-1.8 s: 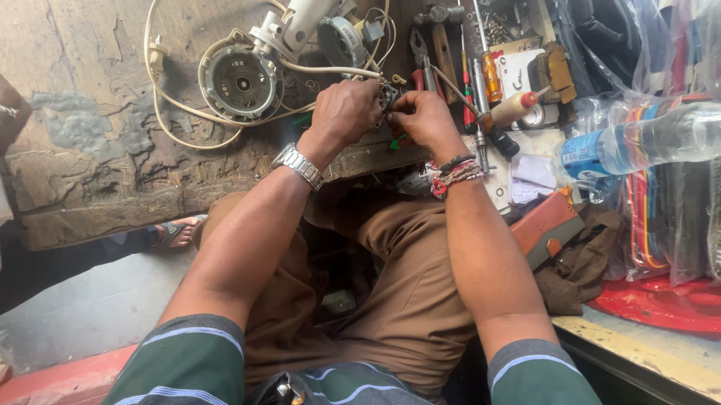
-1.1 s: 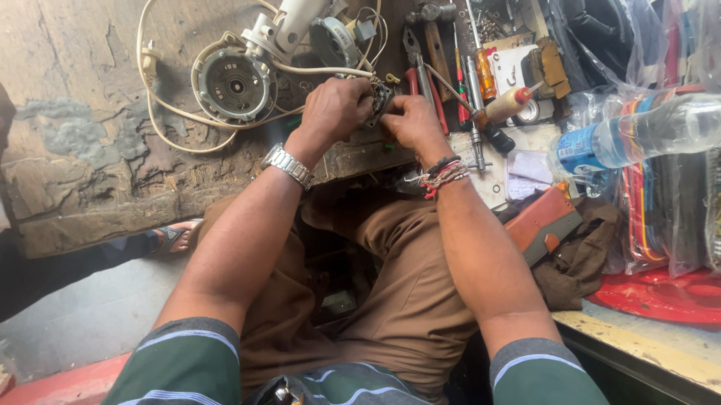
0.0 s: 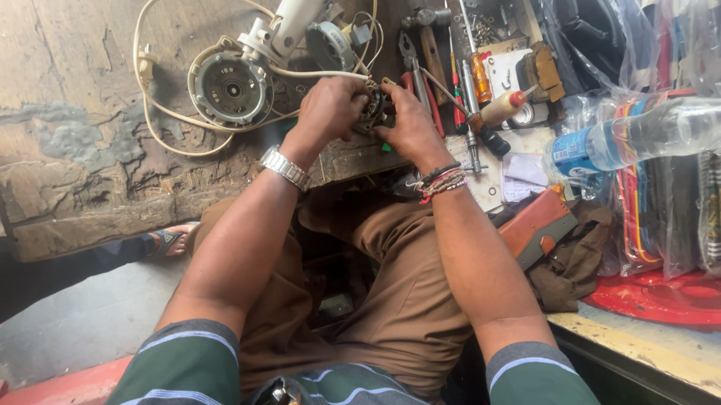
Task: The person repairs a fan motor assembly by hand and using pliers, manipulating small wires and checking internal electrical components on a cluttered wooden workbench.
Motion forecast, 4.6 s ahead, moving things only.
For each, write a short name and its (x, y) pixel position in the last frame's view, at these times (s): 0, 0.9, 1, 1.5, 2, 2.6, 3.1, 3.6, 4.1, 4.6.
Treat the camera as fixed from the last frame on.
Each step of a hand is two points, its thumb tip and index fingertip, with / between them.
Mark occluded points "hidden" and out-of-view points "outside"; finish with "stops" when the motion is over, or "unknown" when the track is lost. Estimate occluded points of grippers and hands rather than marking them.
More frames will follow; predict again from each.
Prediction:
metal fan motor stator with wire windings: (374, 108) (377, 105) (377, 106) (372, 104) (357, 104) (374, 109) (370, 106) (361, 107) (367, 107) (359, 108)
left hand: (366, 98)/(370, 98) (364, 101)/(359, 98) (364, 100)/(360, 97) (367, 90)/(363, 86) (322, 29)/(323, 41) (364, 104)/(362, 107) (359, 108)/(354, 107) (345, 90)/(344, 91) (363, 100)/(354, 81) (356, 71)/(352, 78)
right hand: (375, 133)/(384, 84) (363, 133)/(382, 80) (363, 133)/(382, 80) (357, 132)/(378, 85) (356, 136)/(380, 85) (356, 138)/(376, 87) (354, 136)/(373, 89) (357, 147)/(381, 81) stops

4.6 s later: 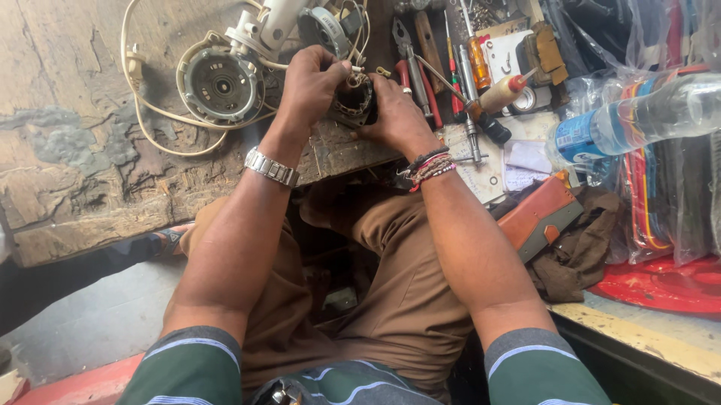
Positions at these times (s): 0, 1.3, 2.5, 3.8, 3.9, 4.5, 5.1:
metal fan motor stator with wire windings: (353, 100) (361, 103) (354, 106) (368, 100) (373, 107) (367, 106) (364, 109)
small green-handled blade: hidden (398, 76) hidden (413, 64) (409, 65) (412, 82) (408, 82)
left hand: (347, 63)/(343, 70) (347, 83)/(343, 86) (342, 78)/(329, 81) (371, 140)/(354, 90) (372, 141)/(360, 90) (375, 129)/(358, 95) (370, 130)/(351, 110)
right hand: (357, 136)/(373, 72) (388, 73)/(390, 65) (366, 96)/(367, 93) (404, 62)/(410, 44) (401, 62)/(406, 45) (409, 56)/(412, 42) (408, 55)/(410, 49)

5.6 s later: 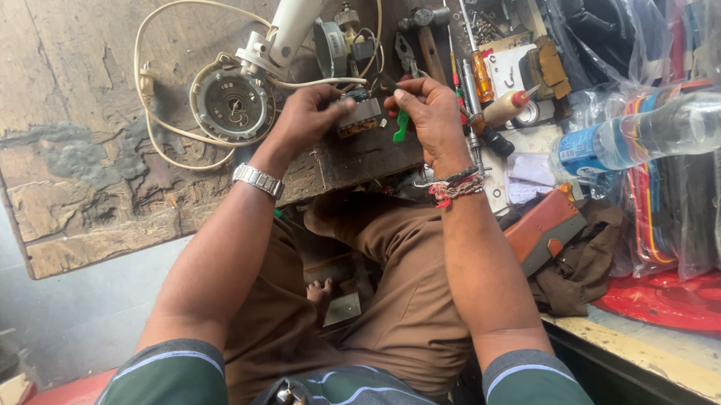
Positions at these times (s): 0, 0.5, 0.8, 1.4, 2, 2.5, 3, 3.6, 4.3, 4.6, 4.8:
metal fan motor stator with wire windings: (359, 116) (361, 121) (360, 121) (360, 120) (351, 124) (347, 125) (343, 128) (343, 130) (358, 114) stops
small green-handled blade: (402, 116) (403, 117) (404, 119) (380, 101) hidden hidden hidden hidden (405, 106) (416, 132) (414, 134)
left hand: (350, 108)/(344, 106) (343, 105)/(342, 107) (352, 113)/(349, 109) (334, 116)/(348, 107) (335, 118)/(344, 106) (348, 148)/(349, 113) (348, 155)/(347, 127) (353, 153)/(349, 125) (362, 128)/(338, 106) (339, 109)/(342, 95) (338, 109)/(346, 100)
right hand: (398, 92)/(398, 84) (402, 95)/(406, 88) (401, 95)/(402, 89) (378, 104)/(377, 96) (364, 115)/(360, 111) (359, 114)/(356, 108) (359, 123)/(352, 117) (358, 132)/(353, 126) (410, 103)/(409, 100) (415, 111)/(415, 92) (407, 114)/(412, 93)

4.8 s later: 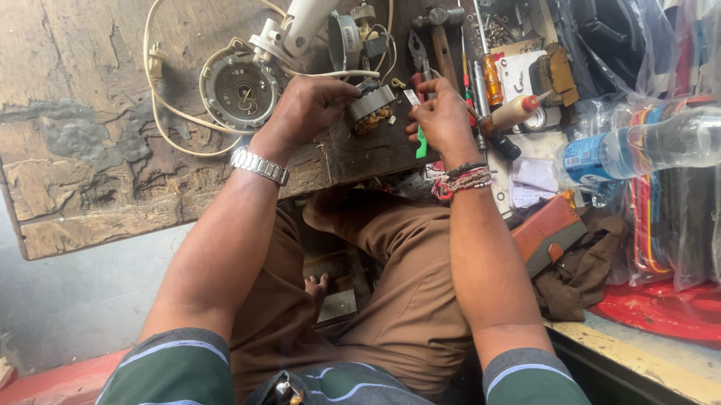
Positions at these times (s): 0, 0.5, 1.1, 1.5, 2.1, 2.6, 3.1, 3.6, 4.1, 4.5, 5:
small green-handled blade: (420, 129) (401, 129) stops
left hand: (349, 99)/(357, 90) (349, 102)/(354, 96) (351, 101)/(348, 96) (348, 99)/(352, 98) (339, 91)/(342, 92) (349, 96)/(346, 92) (341, 101)/(341, 98) (344, 101)/(342, 94) (344, 99)/(340, 95) (326, 106)/(327, 100) (349, 112)/(353, 102)
right hand: (415, 109)/(420, 89) (378, 120)/(394, 77) (362, 132)/(382, 84) (361, 131)/(382, 84) (352, 129)/(383, 81) (355, 132)/(383, 80) (353, 132)/(380, 82) (351, 131)/(379, 80) (351, 131)/(378, 78) (352, 131)/(382, 80) (355, 133)/(386, 82)

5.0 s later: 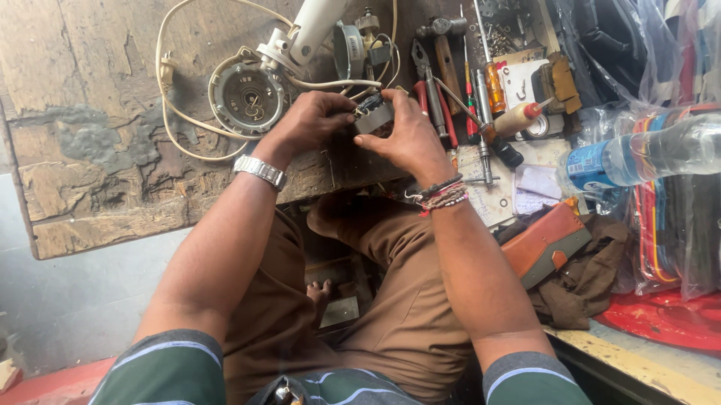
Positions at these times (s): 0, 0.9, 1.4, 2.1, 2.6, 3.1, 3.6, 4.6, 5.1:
metal fan motor stator with wire windings: (373, 115) (384, 116) (399, 108) (398, 106) (385, 116) (370, 116) stops
small green-handled blade: hidden (403, 141) (403, 141) (403, 141) (403, 141) (398, 122) (393, 139) (385, 160) (384, 160)
left hand: (351, 120)/(355, 109) (378, 110)/(377, 99) (397, 115)/(394, 113) (397, 118)/(395, 115) (371, 126)/(375, 123) (368, 128)/(357, 120) (356, 131)/(352, 124) (357, 140)/(353, 134) (355, 139)/(352, 135)
right hand: (358, 141)/(388, 90) (397, 92)/(403, 87) (410, 108)/(413, 105) (412, 110)/(420, 112) (432, 112)/(436, 113) (399, 120)/(404, 105) (407, 137)/(399, 123) (386, 136)/(386, 145) (386, 136)/(385, 146)

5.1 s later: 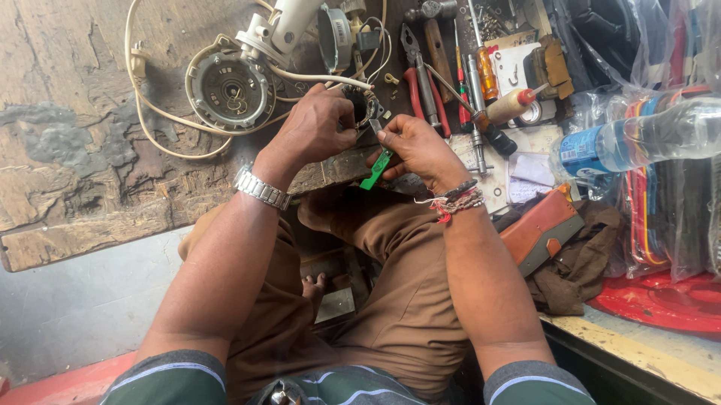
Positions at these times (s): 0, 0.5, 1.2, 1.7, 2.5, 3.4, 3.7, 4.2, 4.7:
small green-handled blade: (381, 159) (381, 160) (368, 160) (371, 161) (386, 160) (379, 95) (371, 100) (368, 96) hidden
left hand: (348, 134)/(345, 129) (350, 134)/(346, 129) (350, 134)/(345, 129) (348, 132)/(347, 124) (362, 130)/(358, 117) (356, 108)/(351, 106) stops
right hand: (381, 130)/(380, 140) (381, 131)/(381, 141) (368, 128)/(366, 136) (369, 129)/(365, 137) (379, 126)/(375, 135) (385, 97)/(388, 86) (387, 99)/(386, 91) (376, 99)/(379, 93) (375, 99)/(372, 94)

